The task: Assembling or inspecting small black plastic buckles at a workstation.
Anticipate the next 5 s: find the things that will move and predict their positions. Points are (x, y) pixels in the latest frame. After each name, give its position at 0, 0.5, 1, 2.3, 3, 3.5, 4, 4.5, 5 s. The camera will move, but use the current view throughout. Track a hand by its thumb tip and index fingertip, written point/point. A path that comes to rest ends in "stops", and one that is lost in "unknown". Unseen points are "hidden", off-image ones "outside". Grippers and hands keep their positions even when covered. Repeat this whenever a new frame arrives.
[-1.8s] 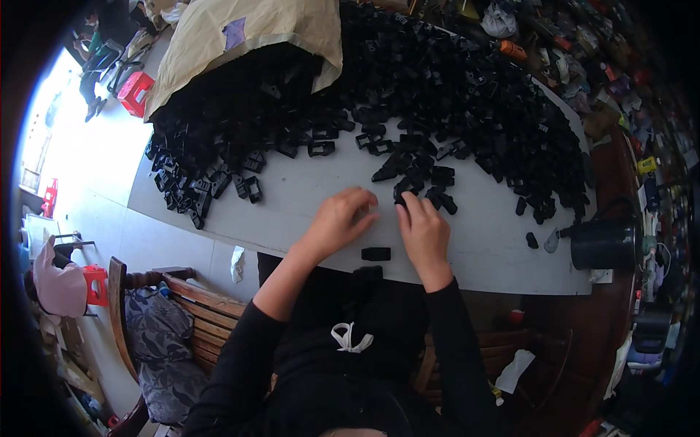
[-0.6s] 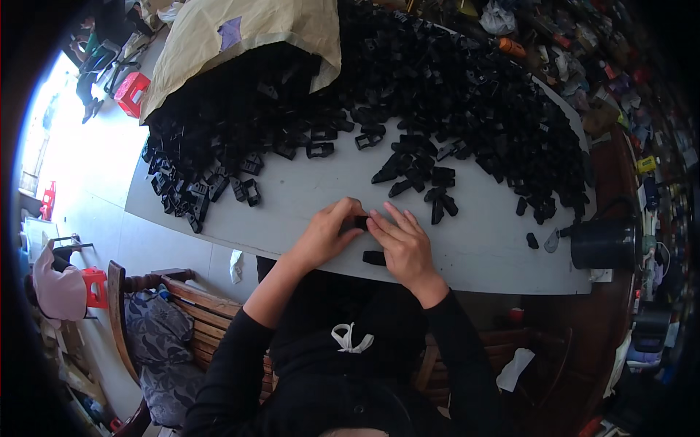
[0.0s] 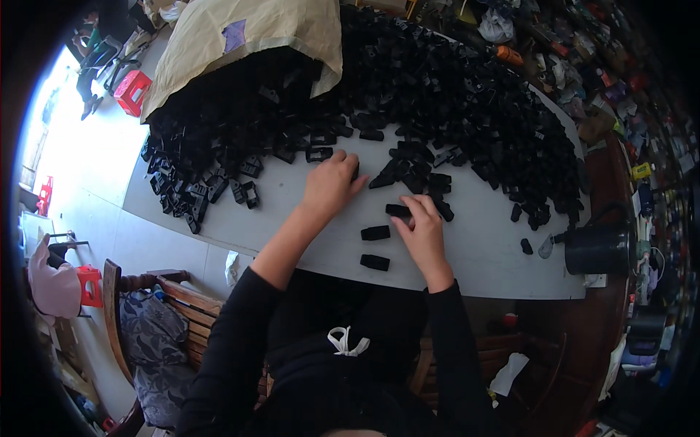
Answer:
black plastic buckle: (398, 211) (357, 214) (361, 244) stops
black plastic buckle frame: (354, 170) (351, 216) hidden hidden hidden hidden hidden hidden hidden
black plastic buckle frame: (318, 155) (318, 155) (324, 158) (382, 198) (382, 198) hidden hidden hidden hidden
black plastic buckle: hidden hidden hidden hidden (359, 202) (347, 209) (361, 227) stops
black plastic buckle lever: hidden hidden hidden hidden (372, 180) (372, 180) (385, 191) (396, 202) (397, 207)
left hand: (357, 179)/(351, 169) (360, 226)/(363, 196) (334, 170)/(324, 158) (323, 147)/(330, 133) (346, 211)/(348, 194) (342, 217)/(348, 202) (351, 143)/(361, 120) (352, 164)/(355, 133) (304, 169)/(313, 148)
right hand: (400, 214)/(403, 198) (369, 223)/(359, 209) (389, 188)/(386, 176) (401, 174)/(399, 163) (364, 206)/(365, 192) (360, 236)/(355, 210) (380, 194)/(378, 186) (409, 222)/(397, 204) (401, 211)/(398, 198)

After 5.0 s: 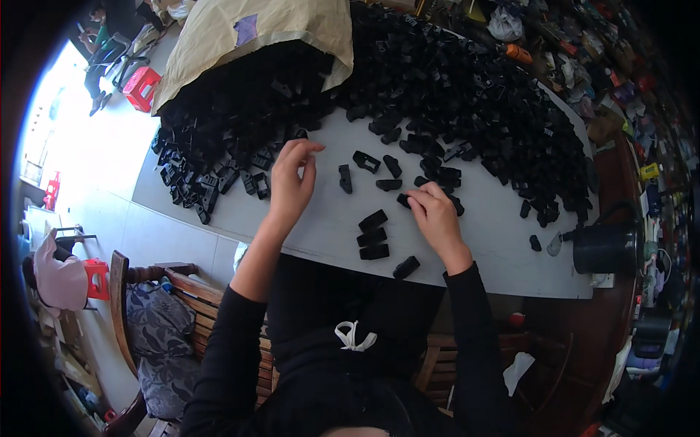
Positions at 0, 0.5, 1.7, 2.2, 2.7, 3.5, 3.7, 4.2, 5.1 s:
black plastic buckle lever: (405, 201) (386, 203) hidden hidden hidden hidden hidden hidden hidden
black plastic buckle frame: (346, 178) (360, 197) hidden hidden hidden hidden hidden hidden hidden
black plastic buckle frame: (366, 162) (366, 162) (363, 196) (353, 213) (366, 225) (366, 225) (366, 225) hidden hidden
black plastic buckle lever: (388, 185) (388, 185) (397, 208) hidden hidden hidden hidden hidden hidden
black plastic buckle lever: (392, 165) (392, 165) (392, 165) (392, 165) (392, 165) (412, 208) (415, 204) (412, 208) (390, 219)
black plastic buckle frame: hidden hidden hidden hidden hidden (377, 193) (391, 206) (400, 213) (383, 219)
left hand: (313, 162)/(322, 142) (356, 215)/(360, 188) (359, 209)/(361, 189) (360, 223)/(363, 203) (301, 153)/(290, 127) (384, 187)/(385, 177) (392, 208)/(394, 197) (378, 220)/(402, 195) (387, 230)/(392, 211)
right hand: (409, 205)/(406, 192) (388, 214)/(386, 195) (393, 216)/(403, 205) (371, 222)/(365, 206) (386, 177)/(393, 158) (409, 213)/(408, 199) (418, 209)/(420, 193) (417, 218)/(420, 204) (399, 232)/(396, 220)

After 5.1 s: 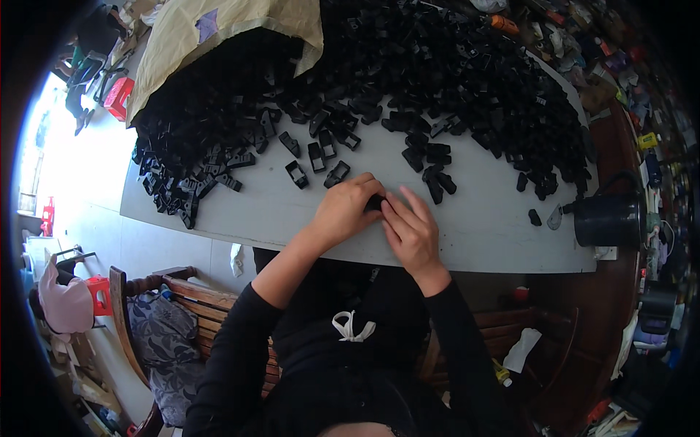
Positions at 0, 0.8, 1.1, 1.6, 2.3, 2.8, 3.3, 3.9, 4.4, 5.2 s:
black plastic buckle: (337, 174) (359, 188) (359, 190) (357, 206) (365, 226) (383, 251) stops
black plastic buckle lever: hidden (420, 198) (404, 216) (412, 219) (370, 225) hidden hidden hidden hidden hidden
black plastic buckle: hidden hidden (343, 169) (343, 169) (343, 169) (343, 173) (359, 211) (360, 213) (352, 219) (350, 237)
black plastic buckle frame: (296, 174) (296, 174) (296, 174) (296, 174) (296, 174) (296, 174) (296, 174) (296, 174) (296, 174) (354, 200)
left hand: (377, 214)/(380, 194) (360, 200)/(356, 182) (358, 201)/(357, 188) (357, 224)/(360, 209) (361, 233)/(367, 214) (331, 180)/(346, 160) (363, 219)/(365, 199) (364, 222)/(367, 203) (362, 228)/(365, 206) (360, 207)/(359, 184)
right hand: (390, 216)/(385, 203) (412, 201)/(418, 187) (400, 217)/(410, 207) (414, 226)/(418, 205) (384, 234)/(375, 219) (436, 189)/(440, 174) (382, 212)/(373, 198) (387, 219)/(373, 208) (373, 241)/(367, 217) (431, 197)/(433, 186)

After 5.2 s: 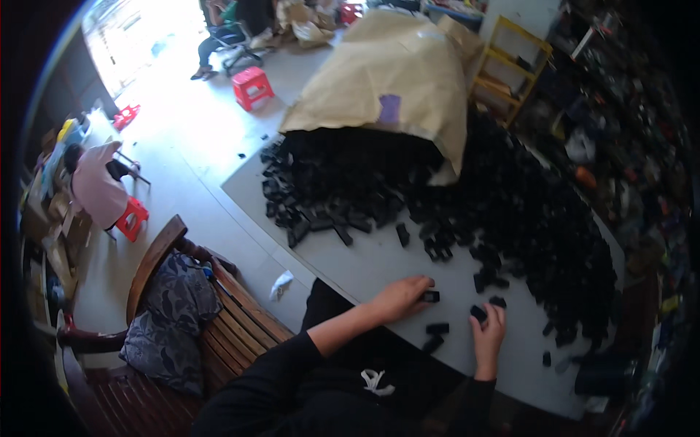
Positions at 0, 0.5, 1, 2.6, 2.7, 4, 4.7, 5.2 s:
black plastic buckle lever: (478, 314) (431, 304) hidden hidden hidden hidden hidden hidden
black plastic buckle: hidden hidden (437, 258) (430, 289) (431, 291) (429, 308) stops
black plastic buckle: (402, 234) (402, 234) (402, 234) (402, 234) (402, 234) (430, 284) hidden hidden
black plastic buckle: hidden hidden hidden hidden hidden (451, 253) (435, 273) (433, 272)
left hand: (424, 302)/(432, 285) (418, 312)/(428, 297) (415, 262)/(421, 253) (408, 256)/(402, 252) (402, 244)/(391, 243) (435, 269)/(440, 253) (423, 282)/(429, 267) (422, 282)/(429, 262)
right hand: (476, 316)/(481, 308) (428, 310)/(429, 296) (493, 297)/(498, 287) (438, 301)/(441, 283) (439, 299)/(442, 284) (442, 304)/(432, 287) (466, 282)/(464, 269) (428, 287)/(431, 268)

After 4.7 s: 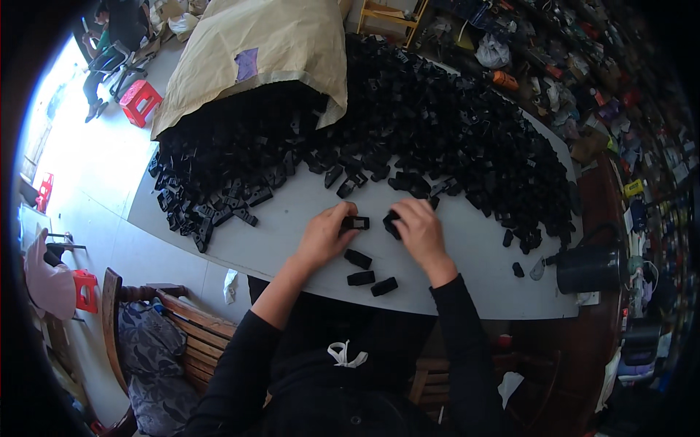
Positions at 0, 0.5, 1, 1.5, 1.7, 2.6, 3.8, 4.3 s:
black plastic buckle: (355, 223) (352, 223) (366, 255) stops
black plastic buckle: (346, 189) (346, 189) (346, 203) (359, 221) (357, 222) (387, 218) hidden hidden
black plastic buckle frame: hidden hidden (359, 183) (359, 183) (359, 183) (366, 210) (368, 216) (361, 216)
black plastic buckle lever: hidden hidden hidden hidden hidden (415, 213) (387, 223) (372, 217)
left hand: (354, 233)/(353, 215) (352, 233)/(352, 210) (350, 210)/(345, 194) (356, 229)/(359, 213) (359, 231)/(360, 216) (357, 218)/(357, 202) (358, 224)/(361, 210) (359, 225)/(361, 209)
right hand: (400, 219)/(392, 206) (360, 237)/(356, 216) (378, 235)/(384, 214) (379, 225)/(377, 210) (374, 226)/(366, 215) (421, 201)/(421, 200) (379, 222)/(372, 209) (376, 219)/(370, 207)

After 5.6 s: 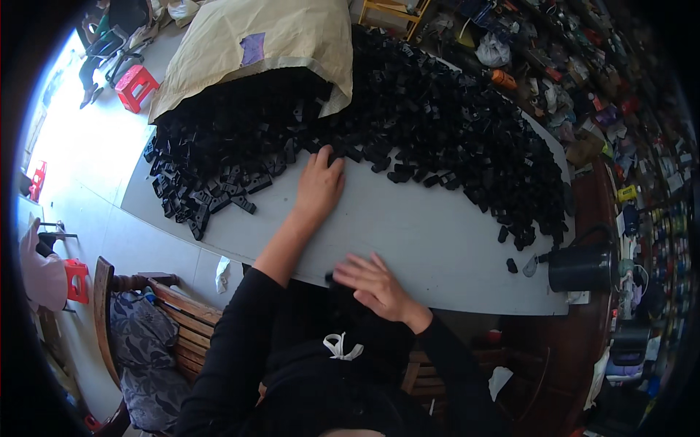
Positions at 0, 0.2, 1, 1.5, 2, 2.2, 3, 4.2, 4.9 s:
black plastic buckle: (331, 160) (337, 165) (350, 214) (367, 218) (367, 218) (351, 274) hidden hidden hidden
bunch of black buckle parts: hidden hidden hidden (365, 154) (361, 194) (360, 226) (360, 248) stops
left hand: (340, 177)/(343, 162) (339, 181)/(337, 172) (355, 224)/(358, 196) (352, 170)/(354, 137) (355, 217)/(360, 187) (354, 253)/(359, 221) (340, 281)/(352, 262) (348, 296)/(352, 279) (338, 288)/(338, 279)
right hand: (354, 288)/(343, 266) (384, 211)/(384, 198) (366, 220)/(360, 205) (375, 178)/(383, 150) (366, 217)/(367, 187) (367, 251)/(367, 220) (387, 298)/(383, 286) (360, 292)/(356, 286) (380, 288)/(378, 280)

